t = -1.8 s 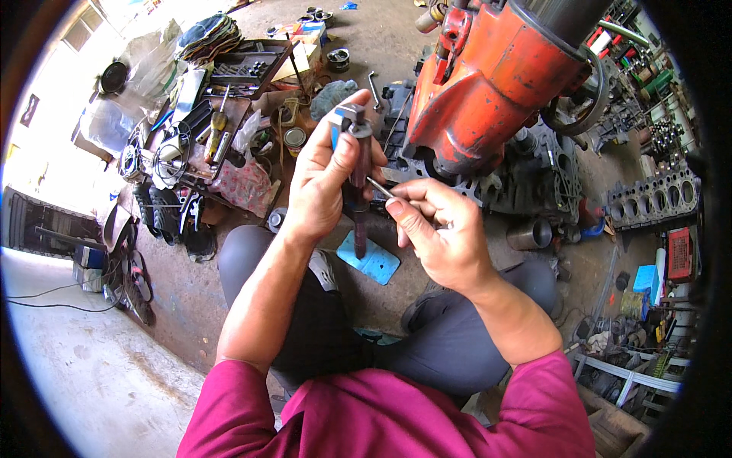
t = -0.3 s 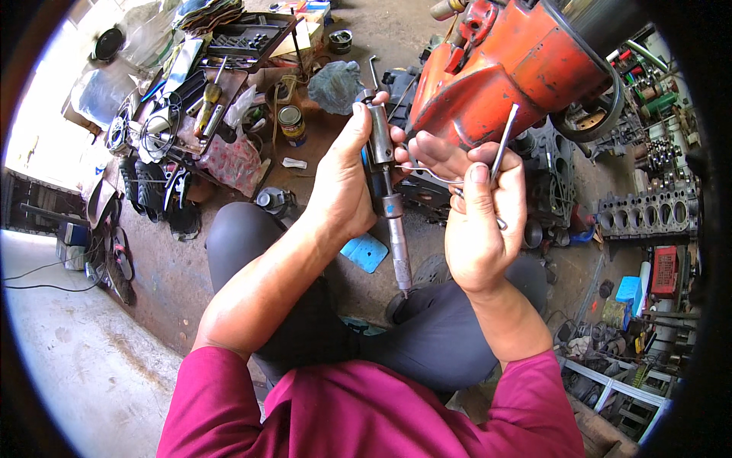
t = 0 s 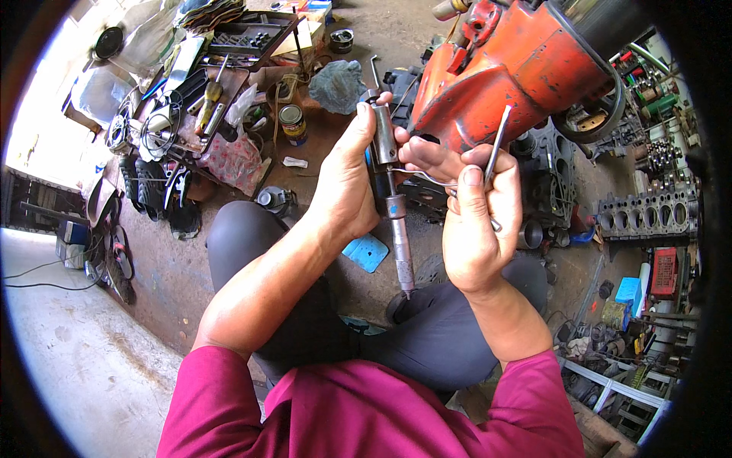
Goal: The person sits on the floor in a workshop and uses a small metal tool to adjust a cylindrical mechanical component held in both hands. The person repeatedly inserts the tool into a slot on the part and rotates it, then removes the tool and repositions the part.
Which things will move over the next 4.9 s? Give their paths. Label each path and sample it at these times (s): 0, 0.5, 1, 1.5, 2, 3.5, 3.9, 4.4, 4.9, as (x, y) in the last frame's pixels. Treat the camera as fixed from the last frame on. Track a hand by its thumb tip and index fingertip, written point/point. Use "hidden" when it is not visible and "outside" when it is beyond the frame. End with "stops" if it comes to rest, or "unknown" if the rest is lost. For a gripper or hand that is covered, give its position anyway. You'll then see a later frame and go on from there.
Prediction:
cylindrical steel micrometer gauge with blue frame: (392, 194) (393, 193) (394, 193) (366, 168) (377, 183) (310, 143) stops
small metal screwdriver key with bent wire pin: (489, 169) (485, 171) (492, 169) (413, 193) (408, 232) hidden hidden hidden (335, 211)
right hand: (473, 168)/(469, 158) (467, 169)/(463, 159) (478, 171)/(470, 153) (410, 198)/(394, 201) (402, 234)/(399, 220) (358, 219)/(351, 232) (366, 220)/(349, 238) (351, 226)/(355, 234) (374, 217)/(347, 246)

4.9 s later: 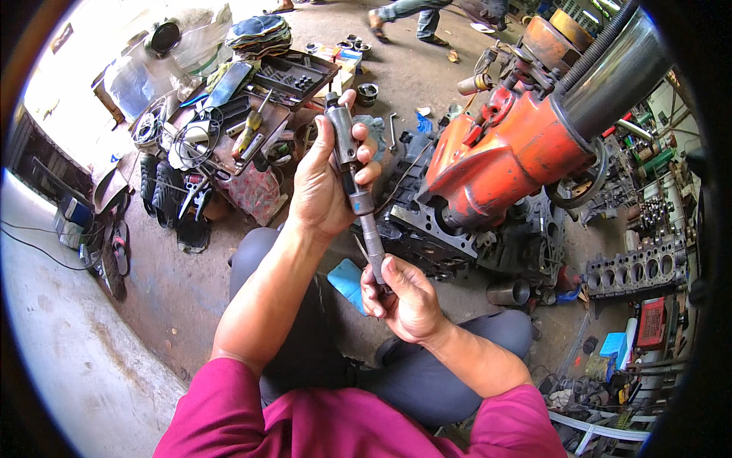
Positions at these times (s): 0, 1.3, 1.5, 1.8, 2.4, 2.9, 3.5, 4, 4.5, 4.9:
right hand: (395, 258)/(368, 280) (386, 268)/(365, 290) (386, 268)/(363, 290) (384, 268)/(361, 290) (403, 260)/(374, 277) (394, 267)/(380, 270) (382, 266)/(373, 271) (380, 263)/(374, 269) (382, 264)/(371, 272) (393, 258)/(365, 276)

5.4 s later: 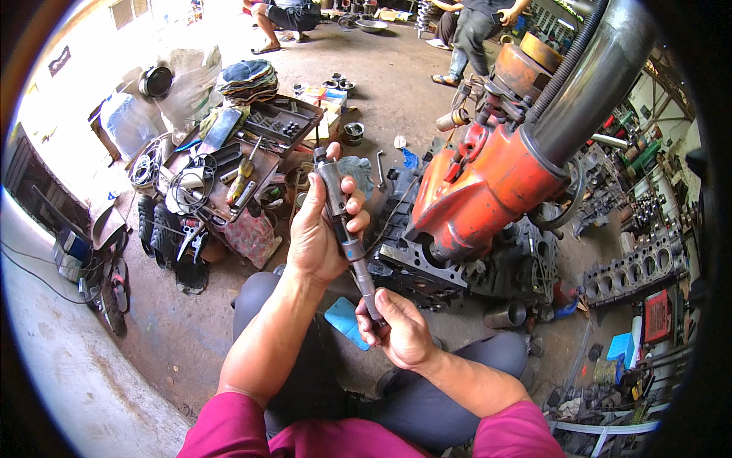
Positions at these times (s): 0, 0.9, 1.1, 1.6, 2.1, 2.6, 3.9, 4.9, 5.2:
small metal screwdriver key with bent wire pin: (353, 294) (355, 293) (353, 293) (353, 294) (352, 294) (362, 290) hidden (372, 276) hidden

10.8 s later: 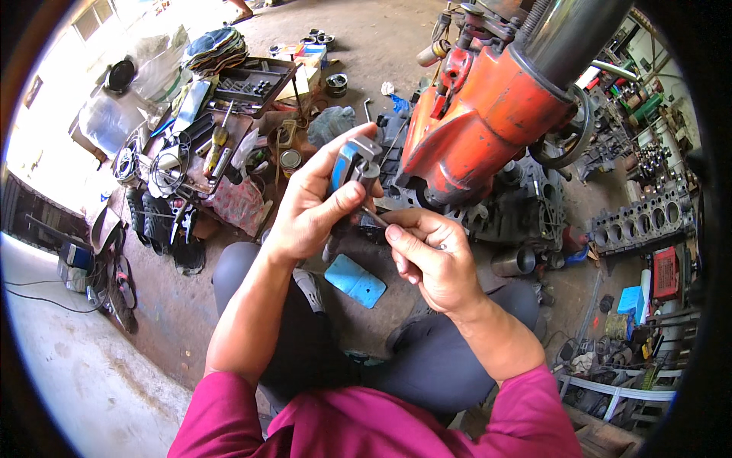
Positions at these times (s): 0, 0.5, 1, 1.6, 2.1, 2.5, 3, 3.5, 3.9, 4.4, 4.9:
cylindrical steel micrometer gauge with blue frame: (352, 183) (365, 191) (367, 190) (355, 210) (376, 219) (377, 221) (378, 221) (377, 221) (370, 218) (351, 183) (371, 225)
small metal screwdriver key with bent wire pin: (390, 231) (389, 234) (389, 232) (452, 198) (473, 182) (467, 182) (465, 183) (465, 183) (450, 194) (395, 230) (403, 252)
left hand: (366, 189)/(365, 129) (384, 209)/(375, 141) (389, 210)/(381, 146) (323, 147)/(347, 121) (338, 149)/(369, 133) (337, 150)/(369, 133) (337, 151)/(368, 134) (332, 151)/(369, 133) (328, 148)/(360, 126) (351, 186)/(361, 126) (386, 267)/(389, 178)
right hand: (391, 230)/(378, 224) (388, 240)/(382, 229) (390, 240)/(382, 232) (435, 204)/(416, 201) (466, 188)/(462, 165) (461, 188)/(456, 167) (459, 191)/(453, 168) (459, 191)/(453, 168) (463, 199)/(446, 180) (397, 240)/(390, 238) (395, 262)/(389, 249)

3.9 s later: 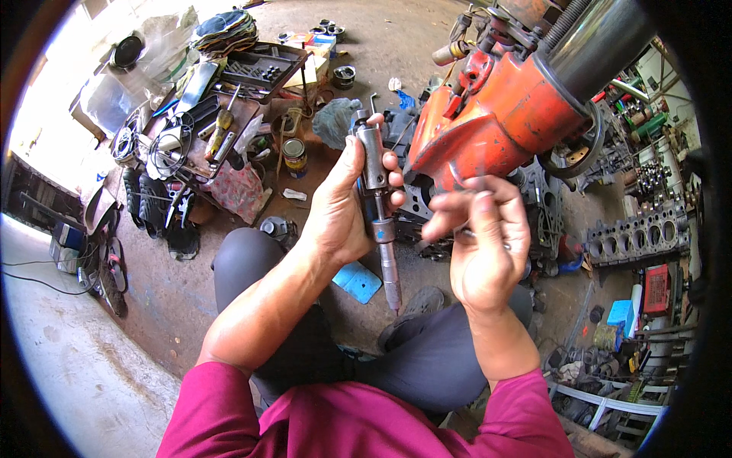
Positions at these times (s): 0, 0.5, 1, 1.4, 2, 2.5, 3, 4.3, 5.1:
cylindrical steel micrometer gauge with blue frame: (381, 213) (368, 176) (386, 221) (367, 193) (315, 178) (320, 180) (325, 184) (323, 187) (371, 182)
small metal screwdriver key with bent wire pin: (467, 195) (407, 227) (413, 250) (405, 239) hidden hidden (340, 248) hidden (404, 227)
left hand: (343, 138)/(376, 119) (371, 179)/(379, 119) (400, 264)/(408, 174) (368, 205)/(373, 128) (256, 113)/(296, 81) (259, 110)/(301, 75) (259, 106)/(312, 72) (257, 108)/(307, 74) (386, 183)/(385, 122)
right hand: (479, 201)/(463, 180) (408, 237)/(400, 235) (405, 259)/(399, 247) (409, 245)/(395, 236) (353, 263)/(362, 265) (365, 259)/(357, 268) (381, 250)/(353, 276) (382, 239)/(361, 242) (409, 228)/(394, 226)

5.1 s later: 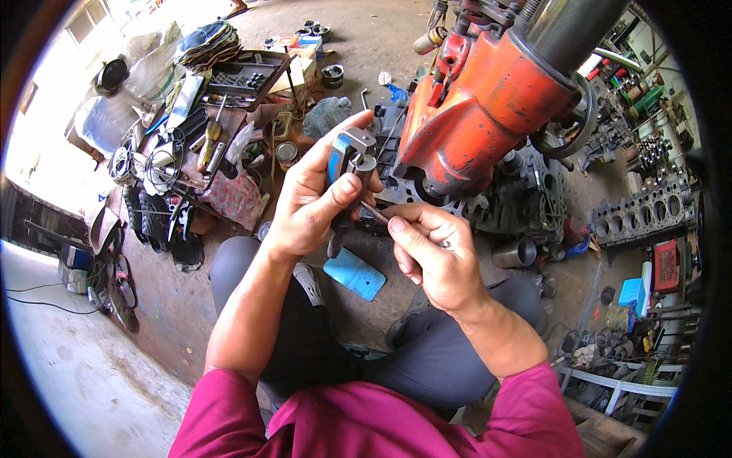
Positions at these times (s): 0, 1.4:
cylindrical steel micrometer gauge with blue frame: (350, 181) (377, 219)
small metal screwdriver key with bent wire pin: (390, 223) (468, 169)
left hand: (362, 181)/(362, 118) (338, 142)/(370, 123)
right hand: (394, 223)/(380, 222) (464, 176)/(456, 152)

